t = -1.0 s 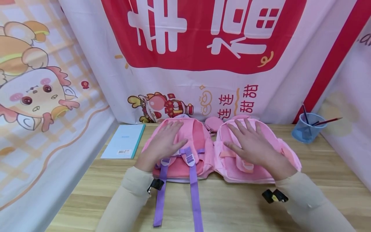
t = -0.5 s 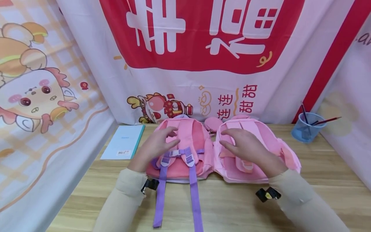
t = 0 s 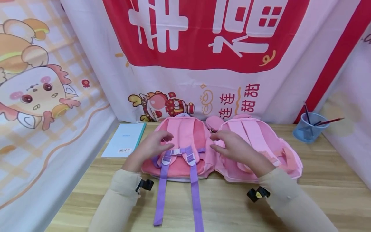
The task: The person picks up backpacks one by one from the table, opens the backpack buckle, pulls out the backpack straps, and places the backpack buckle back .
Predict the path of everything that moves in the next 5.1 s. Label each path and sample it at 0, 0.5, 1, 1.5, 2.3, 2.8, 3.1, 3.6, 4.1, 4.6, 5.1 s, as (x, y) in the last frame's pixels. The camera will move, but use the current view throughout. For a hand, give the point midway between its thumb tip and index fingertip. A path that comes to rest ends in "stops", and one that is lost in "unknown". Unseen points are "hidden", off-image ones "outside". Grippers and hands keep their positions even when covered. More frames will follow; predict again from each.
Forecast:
left hand: (171, 141) (167, 147) (169, 150) (171, 153) (171, 151) (171, 150) stops
right hand: (208, 142) (193, 146) (181, 149) (176, 153) (175, 152) (176, 150) (177, 150) (176, 150) (176, 149) (179, 145) (180, 141)

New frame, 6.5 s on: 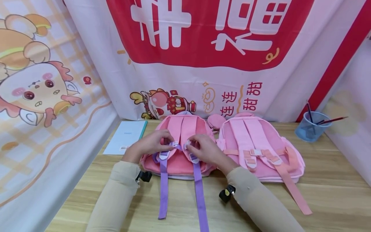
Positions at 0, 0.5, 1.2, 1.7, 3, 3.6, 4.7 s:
left hand: (172, 146) (172, 146) (171, 144) (170, 142) (167, 136) stops
right hand: (184, 144) (186, 147) (183, 144) (179, 147) (171, 136) (172, 135) (168, 133)

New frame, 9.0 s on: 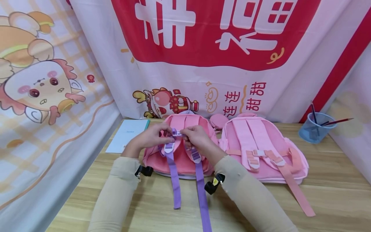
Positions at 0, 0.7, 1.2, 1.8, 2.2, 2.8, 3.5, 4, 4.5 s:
left hand: (172, 138) (174, 140) (175, 138) (177, 132) stops

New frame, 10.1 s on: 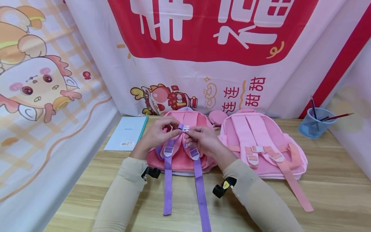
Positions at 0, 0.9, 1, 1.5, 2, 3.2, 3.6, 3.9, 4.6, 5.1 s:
right hand: (183, 130) (183, 132) (184, 131) (185, 131) (186, 131) (190, 130) (192, 130) (194, 128) (198, 130) (199, 128)

